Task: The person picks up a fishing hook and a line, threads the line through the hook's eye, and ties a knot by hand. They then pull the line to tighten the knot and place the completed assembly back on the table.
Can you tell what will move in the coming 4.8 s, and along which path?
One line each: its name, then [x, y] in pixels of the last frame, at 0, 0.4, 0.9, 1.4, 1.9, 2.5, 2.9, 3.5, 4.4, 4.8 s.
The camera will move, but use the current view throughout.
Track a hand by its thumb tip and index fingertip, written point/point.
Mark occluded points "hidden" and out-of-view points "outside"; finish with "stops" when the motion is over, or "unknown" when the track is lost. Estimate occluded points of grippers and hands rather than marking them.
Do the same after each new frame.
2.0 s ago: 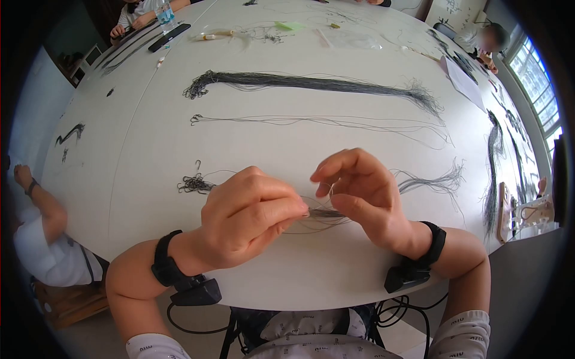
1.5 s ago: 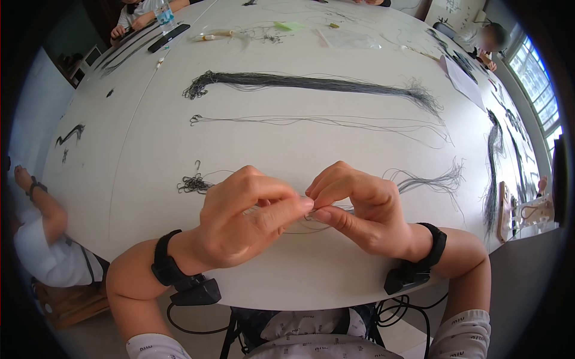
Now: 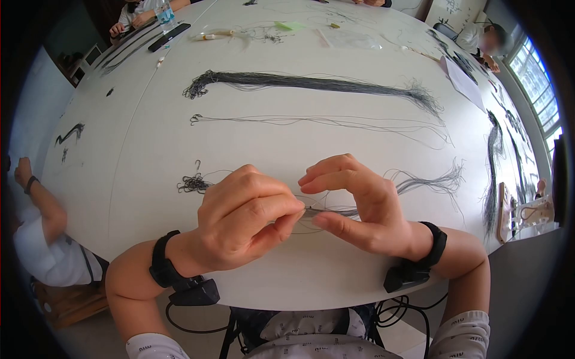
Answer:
black fishing hook with line: [306, 208] [296, 194] [248, 134] [199, 120] [196, 120] hidden hidden hidden hidden hidden
black fishing hook with line: [198, 164] [198, 164] [198, 164] [198, 164] [198, 164] [198, 160] [195, 157] [197, 154] [202, 152] [209, 126]
left hand: [292, 206]/[297, 205] [282, 197]/[288, 191] [247, 141]/[244, 142] [197, 121]/[194, 121] [189, 119]/[187, 118] [196, 157]/[198, 152] [193, 153]/[196, 147] [194, 154]/[189, 151] [196, 153]/[198, 148] [206, 136]/[204, 132]
right hand: [322, 214]/[317, 188] [382, 166]/[372, 183] unknown

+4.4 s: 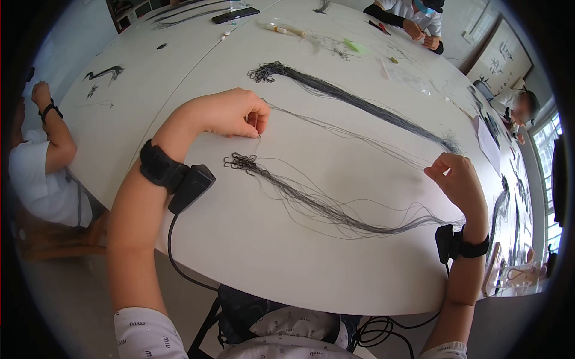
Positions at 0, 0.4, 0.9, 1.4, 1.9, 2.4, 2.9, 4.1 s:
black fishing hook with line: [259, 136] [286, 114] [286, 116] [286, 117] [351, 239] [354, 223] [324, 193] [303, 179]
black fishing hook with line: hidden hidden hidden hidden hidden hidden [354, 188] [343, 196]
left hand: [252, 134]/[254, 130] [278, 122]/[276, 118] [340, 219]/[343, 218] [281, 121]/[280, 120] [344, 237]/[358, 230] [349, 224]/[350, 223] [320, 196]/[323, 197] [298, 182]/[295, 181]
right hand: [429, 172]/[440, 175] [424, 174]/[430, 171] [370, 257]/[354, 180] [393, 216]/[377, 172] [423, 219]/[388, 183] [419, 240]/[392, 199] [545, 205]/[542, 175] [409, 218]/[414, 215]

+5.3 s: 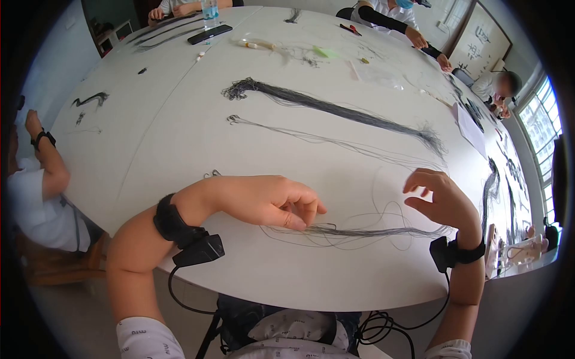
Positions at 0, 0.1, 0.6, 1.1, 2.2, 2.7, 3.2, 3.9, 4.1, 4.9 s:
black fishing hook with line: [306, 226] [309, 213] [323, 190] [325, 185] [327, 193] [327, 193] [327, 192] [309, 166] [318, 177] [331, 196]
left hand: [302, 231]/[297, 228] [307, 220]/[302, 218] [318, 195]/[316, 196] [318, 188]/[320, 184] [322, 197]/[319, 198] [321, 198]/[321, 196] [317, 196]/[313, 193] [301, 171]/[297, 172] [310, 180]/[305, 180] [323, 201]/[322, 197]
right hand: [408, 204]/[409, 197] [392, 201]/[388, 191] [342, 188]/[340, 171] [336, 188]/[334, 189] [335, 199]/[335, 191] [335, 198]/[332, 193] [335, 198]/[334, 190] [353, 181]/[351, 179] [353, 182]/[351, 174] [338, 201]/[333, 196]

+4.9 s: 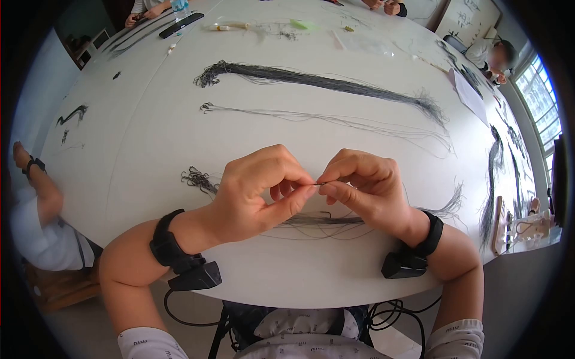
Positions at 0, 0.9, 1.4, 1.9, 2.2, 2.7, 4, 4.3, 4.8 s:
black fishing hook with line: [318, 184] [318, 185] [316, 180] [302, 164] [308, 168] [316, 177] stops
left hand: [308, 191]/[306, 188] [306, 193]/[300, 191] [306, 185]/[308, 180] [291, 162]/[292, 159] [295, 167]/[295, 165] [304, 178]/[309, 173] [306, 188]/[301, 193] [300, 187]/[298, 186] [295, 181]/[300, 181]
right hand: [327, 189]/[321, 183] [329, 186]/[325, 184] [324, 181]/[323, 186] [337, 177]/[334, 175] [331, 186]/[325, 175] [328, 187]/[316, 184] [329, 183]/[325, 185] [338, 173]/[332, 161] [331, 184]/[328, 178]

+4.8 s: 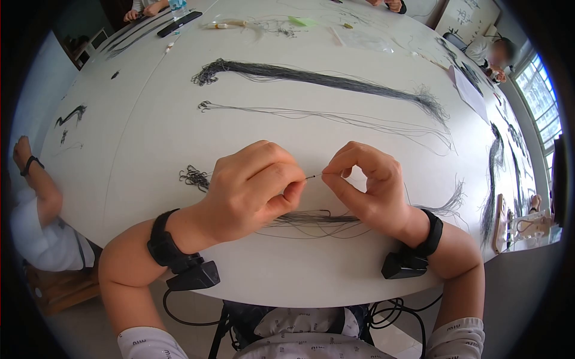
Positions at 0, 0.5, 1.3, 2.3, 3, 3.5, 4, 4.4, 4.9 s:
black fishing hook with line: [310, 177] [313, 184] [255, 121] [201, 106] hidden hidden hidden hidden hidden
black fishing hook with line: [325, 212] [325, 212] [325, 212] [325, 212] [323, 207] [343, 180] [455, 125] [542, 109] hidden
left hand: [293, 179]/[298, 179] [302, 192]/[299, 189] [252, 117]/[247, 118] [197, 110]/[194, 112] [255, 203]/[248, 189] [264, 214]/[262, 204] stops
right hand: [330, 182]/[327, 176] [323, 189]/[324, 179] [347, 179]/[349, 187] [455, 142]/[459, 139] [331, 210]/[328, 208] [344, 187]/[348, 184] [490, 118]/[480, 115] unknown

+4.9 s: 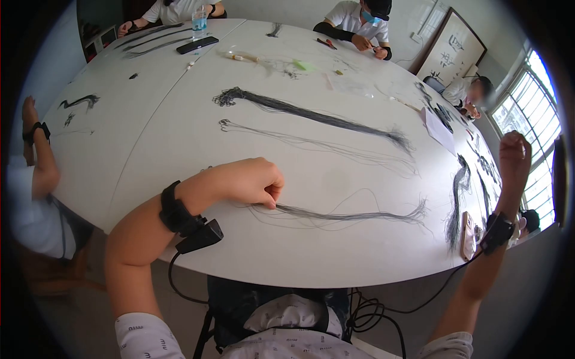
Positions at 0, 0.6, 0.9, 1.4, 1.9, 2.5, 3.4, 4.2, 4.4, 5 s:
black fishing hook with line: [509, 136] [319, 177] [317, 172] [309, 171] [305, 181] [307, 180] [300, 173] [304, 178] stops
left hand: [271, 208]/[268, 201] [294, 177]/[294, 167] [308, 177]/[315, 167] [302, 171]/[310, 169] [306, 184]/[302, 181] [308, 181]/[304, 181] [304, 172]/[299, 175] [303, 178]/[299, 181] [306, 179]/[302, 182] [303, 170]/[299, 179]
right hand: [520, 139]/[518, 139] [327, 171]/[325, 173] [326, 165]/[323, 170] [320, 170]/[318, 174] [314, 178]/[312, 178] [316, 180]/[316, 177] [327, 169]/[329, 157] [315, 180]/[314, 178] [316, 178]/[316, 178] [336, 158]/[336, 165]

